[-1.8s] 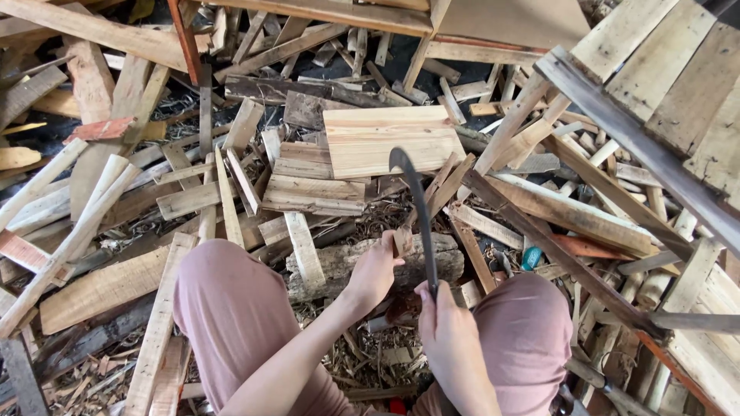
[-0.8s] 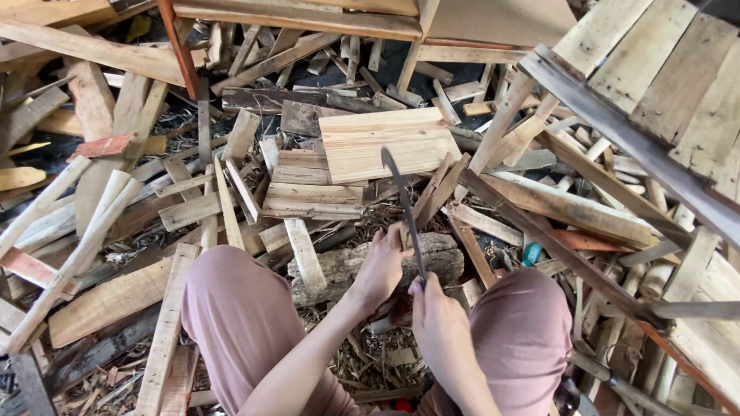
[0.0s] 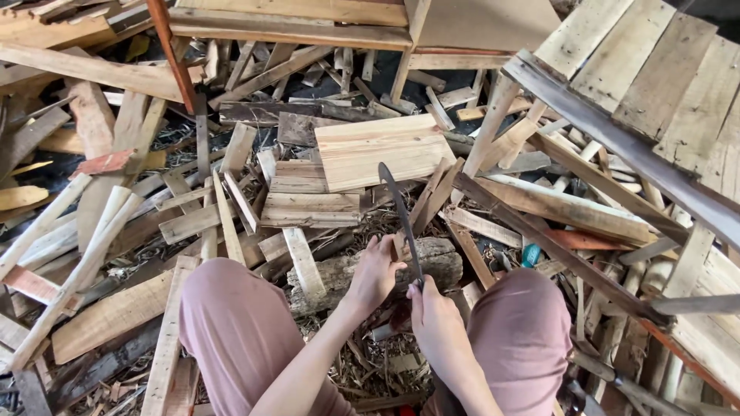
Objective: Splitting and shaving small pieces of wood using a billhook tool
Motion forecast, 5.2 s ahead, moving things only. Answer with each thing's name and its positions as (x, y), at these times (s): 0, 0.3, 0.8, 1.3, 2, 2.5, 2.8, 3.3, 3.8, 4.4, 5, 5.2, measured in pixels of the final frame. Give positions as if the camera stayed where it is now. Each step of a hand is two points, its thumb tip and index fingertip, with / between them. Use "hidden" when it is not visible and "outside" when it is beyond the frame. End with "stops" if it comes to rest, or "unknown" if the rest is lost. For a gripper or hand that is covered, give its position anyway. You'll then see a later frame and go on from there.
billhook with dark curved blade: (412, 243) (410, 238) (416, 241) (427, 255) (463, 235) (481, 223) (440, 247) (440, 247) (435, 268) (431, 244) (442, 258) (435, 266)
small brown wood slat: (399, 247) (399, 244) (404, 248) (408, 246) (420, 219) (428, 202) (409, 238) (415, 242) (415, 235) (394, 232) (405, 244) (405, 252)
left hand: (401, 264)/(399, 240) (410, 255)/(404, 252) (407, 267)/(401, 252) (404, 268)/(400, 242) (326, 221)/(326, 198) (307, 219)/(310, 201) (318, 220)/(320, 208) (334, 225)/(331, 215) (303, 204)/(298, 189) (378, 249)/(377, 226) (386, 254)/(383, 247) (394, 265)/(392, 256)
right hand: (413, 293)/(416, 293) (411, 285)/(411, 292) (417, 290)/(418, 298) (429, 337)/(444, 285) (457, 326)/(478, 279) (474, 311)/(494, 268) (446, 317)/(453, 273) (449, 316)/(454, 269) (439, 323)/(448, 283) (433, 340)/(446, 287) (442, 353)/(457, 301) (436, 355)/(450, 296)

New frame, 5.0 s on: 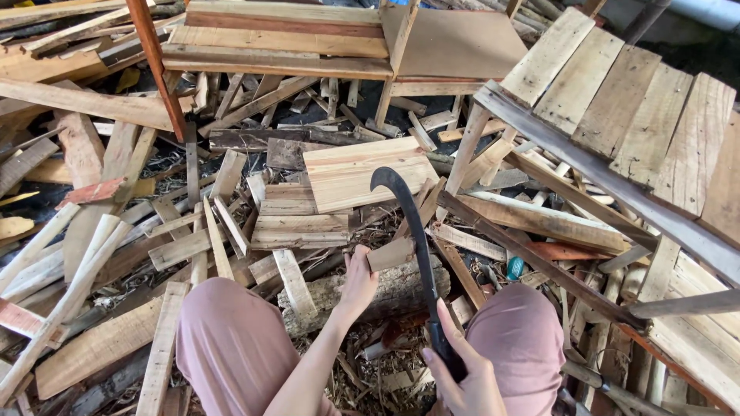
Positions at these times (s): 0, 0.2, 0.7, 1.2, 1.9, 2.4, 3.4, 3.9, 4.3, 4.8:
billhook with dark curved blade: (424, 266) (419, 274) (448, 256) (421, 264) (464, 262) (444, 263) (456, 238) (497, 221) (453, 233) (408, 269)
small brown wood slat: (391, 254) (392, 262) (406, 233) (389, 250) (421, 254) (409, 251) (412, 217) (457, 194) (423, 209) (387, 253)
left hand: (374, 265)/(371, 258) (383, 275)/(381, 267) (352, 249)/(328, 235) (342, 246)/(315, 232) (325, 243)/(299, 229) (288, 226)/(265, 213) (276, 228)/(224, 221) (289, 228)/(245, 218) (289, 235)/(252, 216) (304, 238)/(288, 215)
right hand: (426, 358)/(440, 306) (422, 361)/(433, 302) (447, 345)/(463, 307) (427, 336)/(432, 294) (463, 336)/(477, 296) (451, 334)/(458, 293) (455, 334)/(476, 289) (488, 324)/(509, 308) (456, 324)/(470, 280) (418, 331)/(422, 290)

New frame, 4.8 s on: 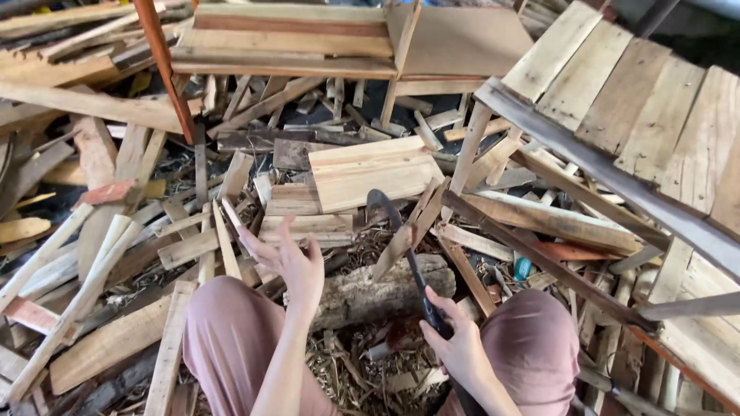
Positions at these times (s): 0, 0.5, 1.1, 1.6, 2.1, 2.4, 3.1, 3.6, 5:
billhook with dark curved blade: (414, 268) (406, 267) (403, 262) (414, 268) (427, 259) (438, 238) (473, 207) (426, 233) (449, 213)
small brown wood slat: (393, 252) (389, 250) (383, 243) (403, 248) (410, 237) (423, 212) (477, 157) (429, 196) (475, 166)
left hand: (312, 237)/(296, 214) (337, 229)/(331, 222) (307, 233)/(303, 222) (291, 231)/(293, 220) (285, 236)/(286, 225) (284, 234)/(284, 223) (289, 237)/(287, 224) (289, 237)/(288, 223) (262, 242)/(258, 230)
right hand: (424, 329)/(427, 289) (416, 331)/(420, 290) (414, 323)/(414, 282) (428, 324)/(433, 288) (434, 318)/(439, 282) (442, 309)/(448, 273) (472, 293)/(492, 251) (429, 297)/(435, 270) (445, 288)/(456, 256)

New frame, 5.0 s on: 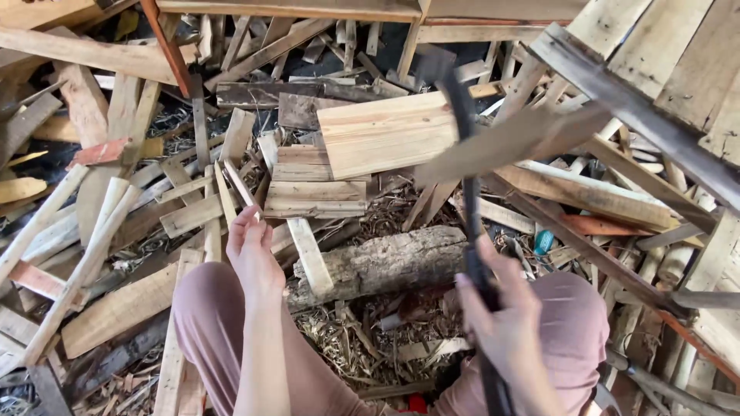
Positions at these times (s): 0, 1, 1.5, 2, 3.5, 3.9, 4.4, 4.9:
billhook with dark curved blade: (472, 199) (402, 273) (382, 277) (373, 277) (381, 275) (384, 282) (386, 260) (381, 277)
small brown wood slat: (506, 144) (388, 222) (366, 243) (349, 243) (374, 237) (372, 237) stops
left hand: (260, 223)/(255, 209) (288, 214)/(287, 202) (344, 195)/(358, 205) (307, 199)/(320, 226) (360, 189)/(372, 191) (361, 185)/(374, 188) (355, 182)/(365, 187) (343, 180)/(356, 189)
right hand: (462, 282)/(478, 248) (407, 315)/(409, 280) (382, 323)/(402, 314) (374, 330)/(387, 327) (377, 323)/(380, 326) (388, 327)/(397, 308) (391, 327)/(388, 317) (385, 333)/(381, 335)

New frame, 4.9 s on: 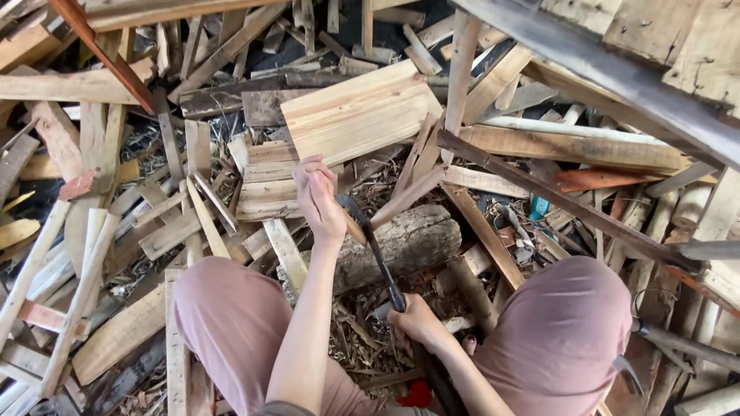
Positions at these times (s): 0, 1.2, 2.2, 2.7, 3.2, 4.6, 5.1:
billhook with dark curved blade: (380, 263) (389, 269) (385, 268) (391, 264) (420, 221) (387, 266) (393, 262)
left hand: (314, 173)/(331, 180) (316, 170)/(334, 179) (291, 169)/(311, 190) (303, 168)/(321, 189) (324, 162)/(342, 166) (309, 164)/(330, 189) (294, 170)/(315, 194)
right hand: (390, 320)/(387, 322) (401, 320)/(406, 321) (394, 324)/(395, 329) (399, 310)/(411, 311) (419, 298)/(424, 301) (397, 316)/(400, 324) (401, 304)/(411, 302)

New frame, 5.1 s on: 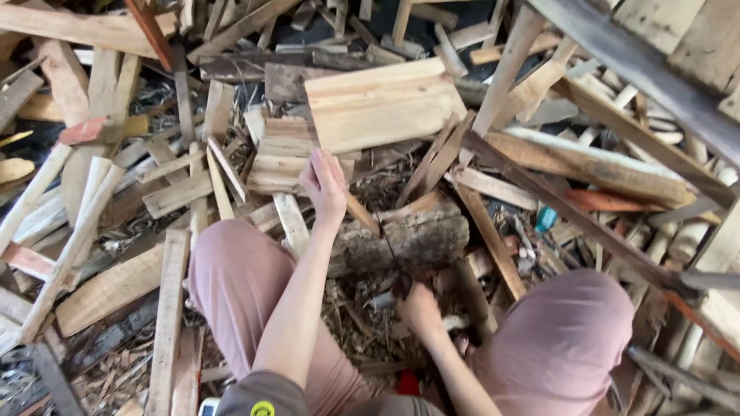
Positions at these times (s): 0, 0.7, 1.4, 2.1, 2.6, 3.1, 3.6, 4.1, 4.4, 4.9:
billhook with dark curved blade: (394, 257) (394, 254) (397, 253) (435, 245) (446, 246) (454, 260) (493, 252) (417, 233) (436, 209) (423, 226)
small brown wood slat: (357, 210) (355, 210) (347, 209) (317, 205) (358, 212) (356, 193) (374, 187) (380, 200) (374, 203) (372, 196)
left hand: (313, 153)/(332, 180) (311, 153)/(326, 175) (282, 157)/(305, 176) (205, 175)/(242, 179) (317, 169)/(331, 182) (338, 161)/(342, 153) (357, 170)/(353, 154) (368, 184)/(358, 174) (368, 188)/(358, 184) (362, 179)/(354, 174)
right hand: (400, 299)/(409, 297) (399, 294)/(410, 291) (402, 296)/(412, 297) (427, 291)/(435, 296) (434, 290)/(454, 291) (444, 309)/(452, 319) (484, 315)/(473, 323) (422, 293)/(421, 278) (434, 291)/(432, 301) (424, 291)/(423, 295)

